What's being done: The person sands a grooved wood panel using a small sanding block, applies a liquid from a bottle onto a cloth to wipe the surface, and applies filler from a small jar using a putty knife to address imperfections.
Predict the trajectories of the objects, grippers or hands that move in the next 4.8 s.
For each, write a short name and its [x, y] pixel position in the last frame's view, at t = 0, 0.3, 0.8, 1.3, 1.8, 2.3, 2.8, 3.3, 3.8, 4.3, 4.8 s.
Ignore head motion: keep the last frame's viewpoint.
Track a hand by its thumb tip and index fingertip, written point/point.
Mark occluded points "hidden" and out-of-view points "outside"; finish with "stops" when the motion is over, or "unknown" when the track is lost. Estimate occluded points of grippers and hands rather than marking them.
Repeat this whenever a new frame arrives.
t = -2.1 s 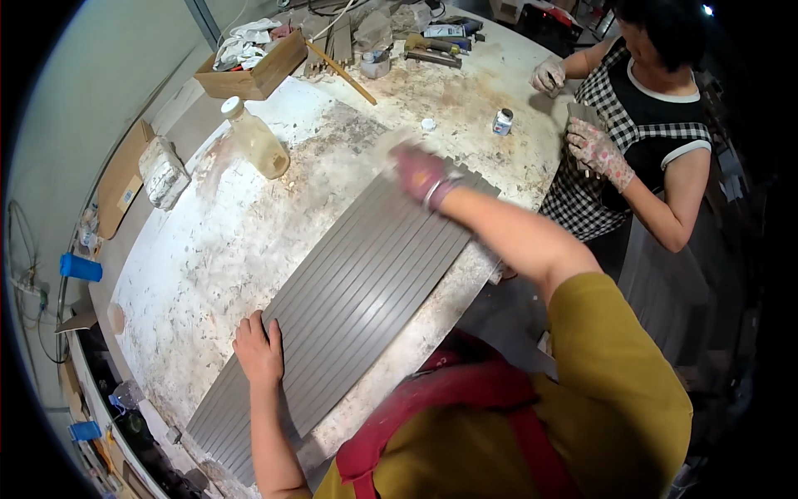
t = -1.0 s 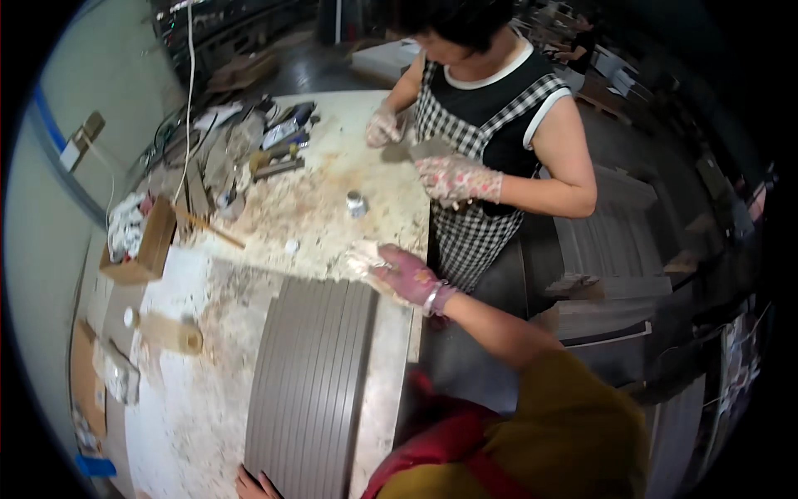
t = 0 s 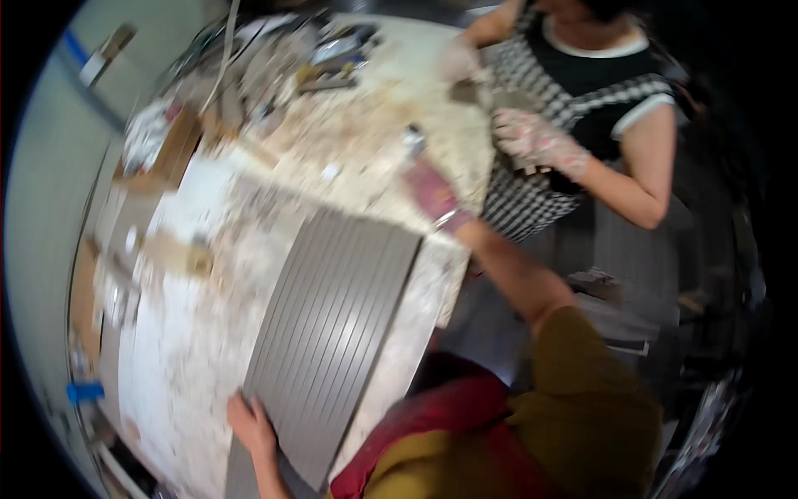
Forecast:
stained white cloth: [399, 162] [306, 344] [341, 287] [358, 242] [294, 354] [304, 365] [460, 231] [444, 267] [308, 317] [280, 354] [249, 343]
clear plastic bottle with white cap: [175, 253] [175, 253] [175, 253] [175, 253] [175, 253] [175, 253] [175, 253] [170, 255] [230, 362] [182, 408] [191, 334]
left hand: [254, 398]/[239, 390] [257, 398]/[245, 395] [300, 435]/[258, 417] [340, 455]/[300, 436] [284, 454]/[257, 434] [166, 288]/[139, 285] [173, 257]/[145, 254] [176, 255]/[158, 249] [231, 381]/[193, 344] [190, 409]/[176, 376] [201, 357]/[172, 327]
right hand: [401, 184]/[397, 169] [327, 332]/[321, 321] [362, 317]/[352, 303] [363, 283]/[355, 269] [331, 389]/[305, 367] [332, 367]/[321, 342] [467, 233]/[462, 216] [476, 247]/[436, 239] [320, 287]/[285, 297] [284, 327]/[258, 333] [264, 314]/[235, 327]

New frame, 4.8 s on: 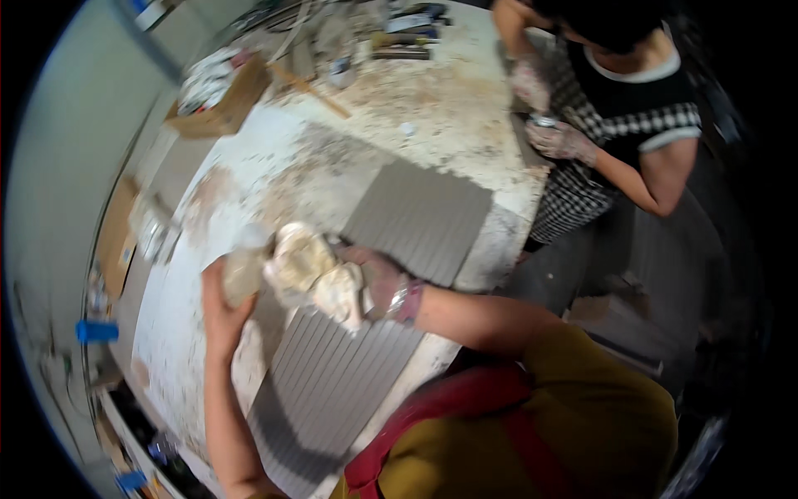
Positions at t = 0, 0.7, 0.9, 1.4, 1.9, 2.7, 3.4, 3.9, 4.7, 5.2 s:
stained white cloth: [314, 272] [484, 257] [524, 265] [582, 266] [573, 260] [576, 262] [539, 257] [425, 227] [355, 236] [330, 281]
clear plastic bottle with white cap: [244, 267] [224, 209] stops
left hand: [248, 295]/[222, 261] [211, 234]/[192, 231] [390, 226]/[392, 210] [532, 190]/[519, 168] [532, 200]/[517, 180] [516, 186]/[508, 164] [440, 306]/[425, 280] [334, 466]/[290, 447] [254, 440]/[232, 431] [258, 440]/[241, 434]
right hand: [333, 244]/[303, 254] [510, 246]/[480, 252] [552, 251]/[522, 247] [609, 258]/[586, 249] [597, 250]/[572, 244] [602, 250]/[583, 245] [557, 230]/[536, 235] [436, 266]/[418, 254] [349, 283]/[340, 255] [347, 306]/[322, 289]

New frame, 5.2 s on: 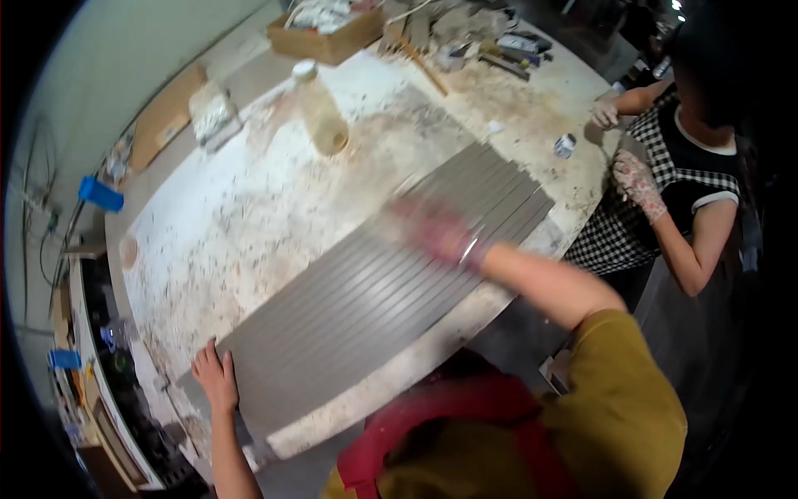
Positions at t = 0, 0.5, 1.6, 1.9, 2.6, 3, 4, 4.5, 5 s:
stained white cloth: [394, 220] [372, 240] [194, 361] [185, 365] [195, 380] [249, 320] [284, 390] [234, 417] [258, 400]
left hand: [227, 355]/[212, 341] [210, 360]/[192, 344] [181, 379]/[196, 359] [183, 375]/[200, 355] [169, 387]/[186, 358] [171, 386]/[187, 358] [265, 434]/[219, 409] stops
right hand: [399, 250]/[382, 224] [391, 264]/[374, 244] [213, 377]/[205, 371] [205, 378]/[197, 369] [212, 396]/[206, 387] [248, 324]/[245, 306] [299, 416]/[292, 406] [258, 438]/[253, 430] [282, 420]/[272, 411]

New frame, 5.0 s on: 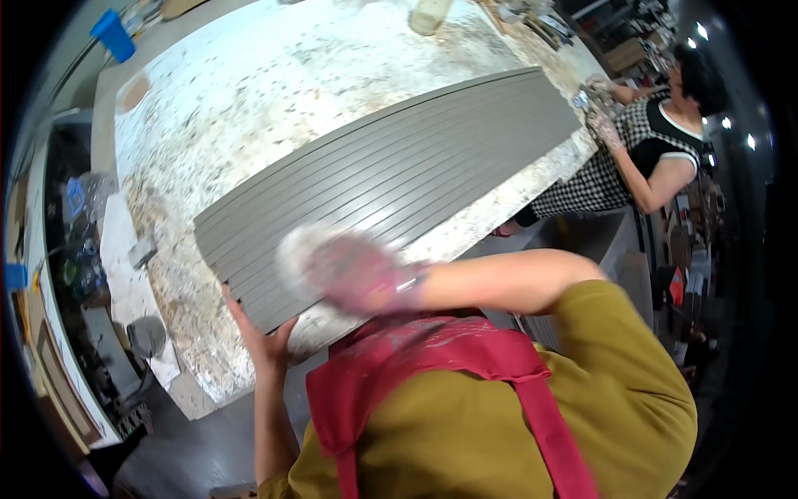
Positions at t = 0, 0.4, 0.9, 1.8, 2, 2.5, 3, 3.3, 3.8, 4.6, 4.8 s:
stained white cloth: [307, 256] [473, 156] [317, 265] [287, 266] [447, 166] [344, 237] [327, 199] [470, 116] stops
left hand: [291, 317]/[232, 283] [291, 338]/[229, 303] [289, 323]/[259, 287] [280, 322]/[243, 291] [285, 323]/[256, 291] [280, 325]/[252, 292] [260, 320]/[236, 296] [289, 276]/[274, 288] [334, 257]/[320, 271] [307, 278]/[292, 293] [333, 252]/[313, 264]
right hand: [340, 281]/[325, 271] [474, 189]/[465, 170] [354, 288]/[337, 280] [321, 291]/[299, 276] [460, 197]/[445, 174] [368, 271]/[356, 262] [354, 233]/[342, 219] [479, 134]/[471, 119] [477, 138]/[470, 122] stops

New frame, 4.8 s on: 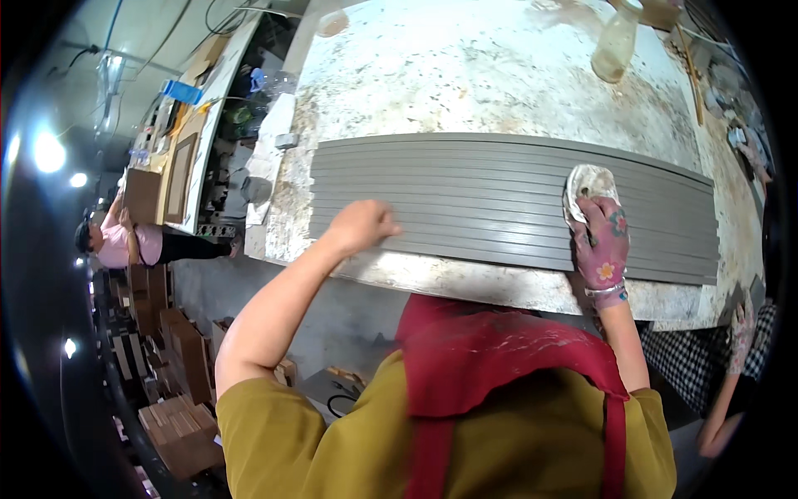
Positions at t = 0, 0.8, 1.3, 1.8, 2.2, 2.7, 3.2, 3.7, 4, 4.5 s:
stained white cloth: [589, 192] [640, 196] [630, 186] [646, 173] [652, 197] [652, 197] [652, 197] [652, 197] [652, 197] [626, 169]
left hand: [398, 231]/[379, 229] [384, 196]/[365, 200] [348, 157]/[341, 137] [442, 149]/[426, 128] [440, 149]/[424, 130] [438, 148]/[423, 133] [422, 141]/[415, 126] [424, 149]/[419, 133] stops
right hand: [581, 226]/[583, 204] [633, 224]/[637, 202] [621, 219]/[626, 199] [622, 205]/[643, 174] [742, 303]/[747, 313] [760, 285]/[762, 303] [732, 143]/[739, 134] [726, 210]/[727, 198] [700, 216]/[704, 204] [599, 209]/[611, 167]

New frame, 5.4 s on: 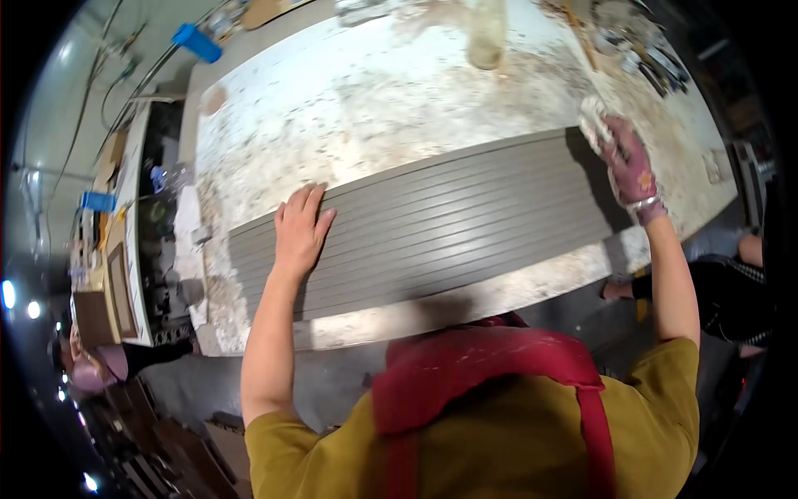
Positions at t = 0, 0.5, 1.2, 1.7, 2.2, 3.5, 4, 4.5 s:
stained white cloth: [596, 127] [344, 204] [236, 231] [279, 276] [382, 271] [487, 213] [317, 283] [650, 191]
gray grooved panel of wood strips: [430, 225] [430, 225] [441, 223] [439, 219] [449, 207] stops
left hand: [315, 210]/[305, 191] [217, 232]/[237, 213] [208, 234]/[241, 212] [214, 249]/[245, 216] [256, 285]/[258, 269] [323, 292]/[310, 296] [306, 316]/[281, 268] [308, 318]/[280, 268]
right hand: [603, 144]/[603, 119] [367, 240]/[336, 209] [254, 249]/[238, 235] [299, 310]/[277, 286] [385, 311]/[366, 288] [500, 253]/[485, 225] [339, 318]/[316, 303] [651, 201]/[658, 184]

